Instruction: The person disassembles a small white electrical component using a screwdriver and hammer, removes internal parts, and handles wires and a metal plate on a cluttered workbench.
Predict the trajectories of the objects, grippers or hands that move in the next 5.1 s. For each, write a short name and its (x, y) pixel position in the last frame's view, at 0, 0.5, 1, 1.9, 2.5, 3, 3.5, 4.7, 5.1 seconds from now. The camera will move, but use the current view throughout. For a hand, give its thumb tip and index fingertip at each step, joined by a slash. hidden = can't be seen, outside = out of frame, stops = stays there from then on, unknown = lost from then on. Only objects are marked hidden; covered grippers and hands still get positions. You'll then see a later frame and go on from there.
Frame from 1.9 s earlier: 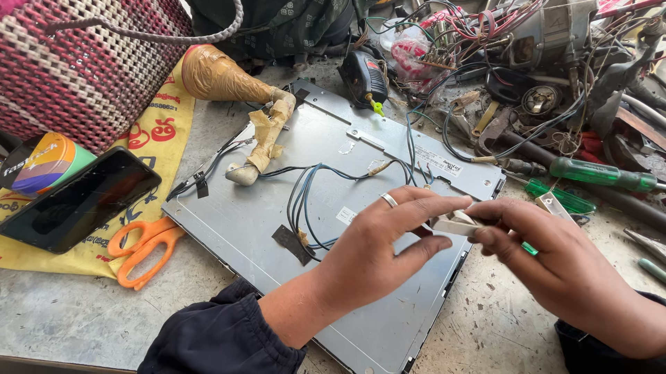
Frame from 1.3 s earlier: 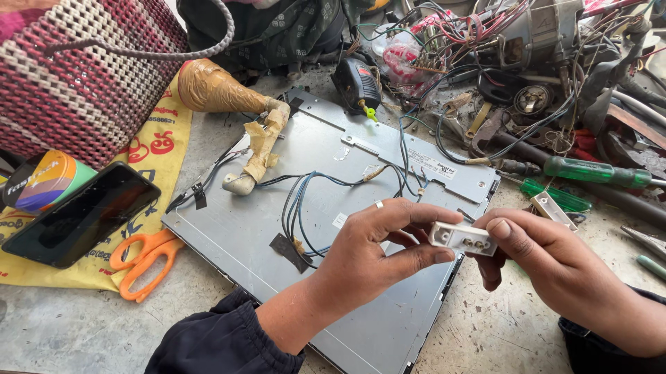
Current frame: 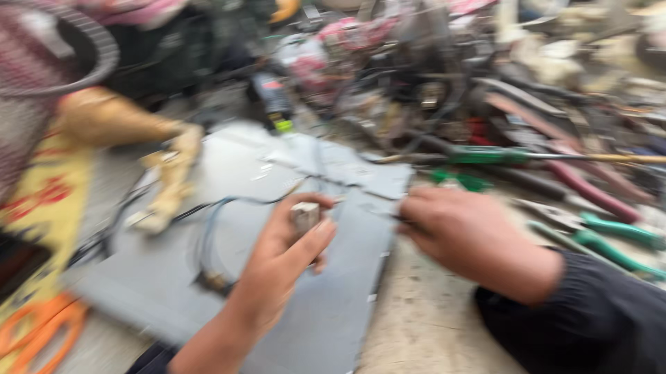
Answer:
small white switch block: (304, 219) (275, 272) (335, 277) (306, 233) (248, 237) (256, 244) (276, 244) (319, 266) (337, 259)
green screwdriver with yellow collar: (401, 218) (340, 252) (391, 242) (343, 210) (305, 209) (314, 216) (335, 219) (368, 232) (389, 233)
left hand: (323, 228)/(330, 206) (301, 286)/(299, 260) (369, 292)/(367, 267) (346, 234)/(343, 207) (294, 233)/(290, 200) (302, 237)/(303, 205) (318, 241)/(316, 214) (362, 255)/(354, 228) (373, 265)/(372, 245)
right hand: (401, 234)/(399, 215) (341, 283)/(346, 266) (445, 181)/(429, 175) (412, 208)/(400, 187) (388, 206)/(377, 188) (384, 209)/(373, 191) (445, 173)/(454, 154) (429, 202)/(430, 196) (438, 187)/(432, 179)

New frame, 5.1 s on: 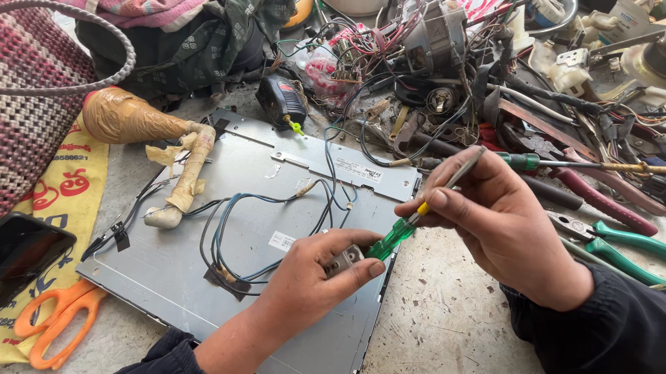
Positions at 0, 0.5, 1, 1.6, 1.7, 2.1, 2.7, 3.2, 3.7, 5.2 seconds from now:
small white switch block: (343, 261) (335, 269) (340, 268) (332, 242) (330, 237) (324, 233) (323, 224) (321, 223) (315, 226) (305, 219)
green screwdriver with yellow collar: (398, 235) (397, 243) (406, 252) (428, 230) (457, 221) (541, 229) stops
green-handled screwdriver: hidden hidden hidden (459, 179) (459, 179) (459, 179) (455, 184) (480, 159) (474, 169) (415, 236)
left hand: (380, 268)/(379, 248) (372, 282)/(372, 258) (374, 282)/(383, 257) (364, 245)/(371, 231) (358, 237)/(368, 224) (319, 217)/(349, 195) (317, 219)/(343, 181) (315, 215)/(341, 185) (318, 212)/(338, 195) (296, 192)/(313, 188)
right hand: (446, 191)/(440, 183) (432, 210)/(434, 200) (433, 219)/(416, 208) (460, 234)/(428, 221) (470, 231)/(458, 210) (504, 181)/(488, 177) (464, 198)/(462, 176) (487, 174)/(491, 145) (454, 178)/(453, 156) (417, 253)/(397, 224)

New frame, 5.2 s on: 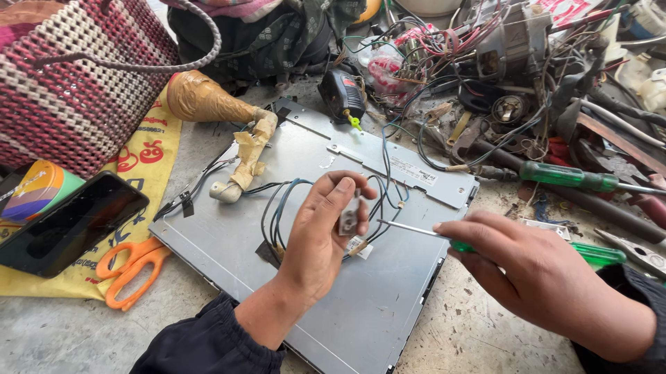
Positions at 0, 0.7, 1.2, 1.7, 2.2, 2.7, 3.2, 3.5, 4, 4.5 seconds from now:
small white switch block: (350, 212) (360, 209) (362, 209) (368, 208) (372, 212) (368, 209) (372, 211) (374, 209) (377, 214) (386, 222)
green-handled screwdriver: (460, 244) (453, 251) (451, 257) (455, 249) (465, 245) (468, 248) (466, 253) (465, 252) (473, 248) (515, 228)
left hand: (344, 184)/(361, 183) (346, 199)/(377, 174) (347, 197)/(376, 173) (369, 202)/(385, 178) (361, 201)/(386, 171) (353, 192)/(383, 169) (361, 196)/(388, 170) (364, 196)/(386, 173) (376, 205)/(395, 179) (384, 211)/(405, 191)
right hand: (458, 262)/(441, 230) (458, 271)/(434, 234) (458, 277)/(430, 241) (454, 267)/(429, 232) (469, 260)/(446, 229) (466, 268)/(444, 228) (464, 273)/(438, 229) (463, 271)/(438, 229) (469, 262)/(453, 235) (490, 243)/(466, 224)

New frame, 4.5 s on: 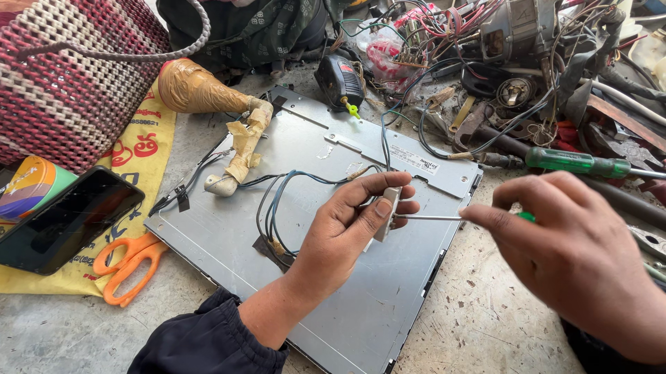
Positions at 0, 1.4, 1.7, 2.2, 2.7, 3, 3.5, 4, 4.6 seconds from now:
small white switch block: (387, 213) (372, 203) (372, 203) (370, 201) (378, 202) (396, 206) (401, 225) (405, 229) (409, 230)
green-handled screwdriver: (520, 217) hidden hidden hidden hidden (609, 210) stops
brown flat plate with holes: hidden (521, 243) (522, 236) (522, 224) (512, 175) (463, 202) (481, 221) (480, 236) (469, 239)
left hand: (384, 202)/(406, 181) (369, 197)/(382, 168) (369, 196)/(382, 168) (368, 195)/(380, 169) (376, 194)/(390, 167) (394, 214)/(408, 184) (390, 219)/(407, 197) (394, 223)/(410, 201) (397, 229)/(413, 203)
right hand: (494, 232)/(469, 213) (530, 234)/(517, 211) (543, 243)/(510, 234) (536, 224)/(528, 209) (523, 171)/(514, 155) (484, 230)/(465, 191) (482, 228)/(475, 215) (479, 250)/(494, 238) (481, 272)/(457, 236)

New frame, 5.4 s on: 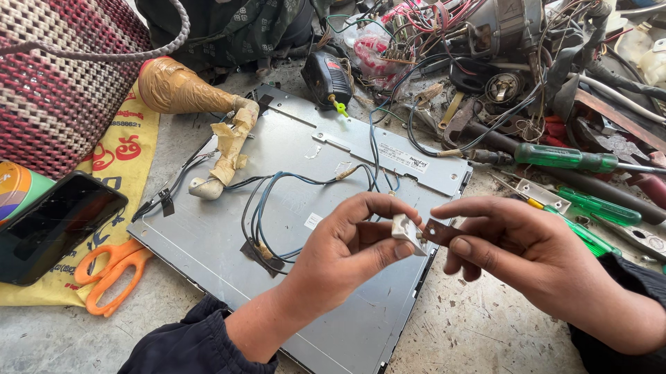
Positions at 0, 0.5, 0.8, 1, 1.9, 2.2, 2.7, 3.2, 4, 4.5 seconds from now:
small white switch block: (409, 235) (412, 246) (414, 252) (408, 242) (393, 219) (394, 219) (395, 222) stops
brown flat plate with holes: (442, 233) (438, 242) (433, 249) hidden hidden hidden hidden hidden (505, 200) (505, 200)
left hand: (402, 248)/(407, 214) (409, 252)/(413, 223) (409, 245)/(419, 223) (398, 234)/(413, 211) (381, 204)/(402, 188) (382, 203)/(404, 190) (383, 206)/(404, 190) (383, 209)/(402, 191) (389, 212)/(407, 193) (389, 212)/(406, 194)
right hand: (463, 247)/(438, 213) (454, 260)/(435, 239) (465, 259)/(441, 236) (505, 194)/(496, 172) (520, 179)/(522, 164) (525, 182)/(520, 171) (475, 223)/(457, 210) (525, 198)/(515, 179) (551, 197)/(539, 184) (572, 176)/(554, 152)

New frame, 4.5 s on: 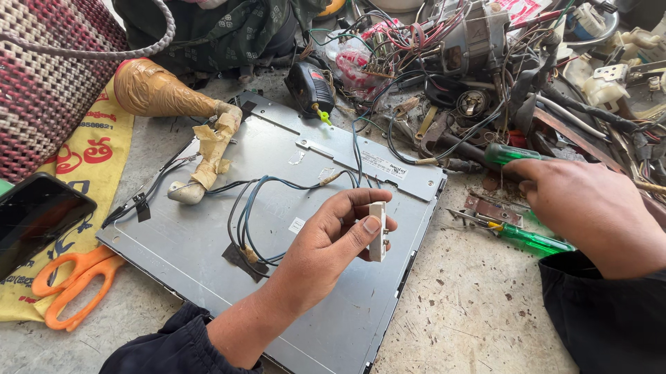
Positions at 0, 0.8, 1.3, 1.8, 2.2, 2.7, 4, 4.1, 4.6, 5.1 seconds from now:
small white switch block: (378, 231) (376, 230) (375, 230) (374, 229) (373, 230) (381, 225) (358, 170) (350, 167) stops
left hand: (370, 217)/(386, 200) (368, 217)/(385, 201) (368, 216)/(384, 201) (366, 215)/(382, 201) (369, 219)/(382, 201) (377, 215)/(391, 195) (353, 163)/(358, 137) (341, 159)/(346, 130) (330, 163)/(350, 121) (324, 161)/(346, 118)
right hand: (531, 186)/(516, 165) (512, 192)/(502, 182) (469, 190)/(468, 158) (466, 183)/(465, 157) (535, 144)/(534, 127) (502, 158)/(493, 144) (434, 104)/(442, 95) (429, 91)/(434, 82) (385, 158)/(370, 148) (393, 173)/(376, 167)

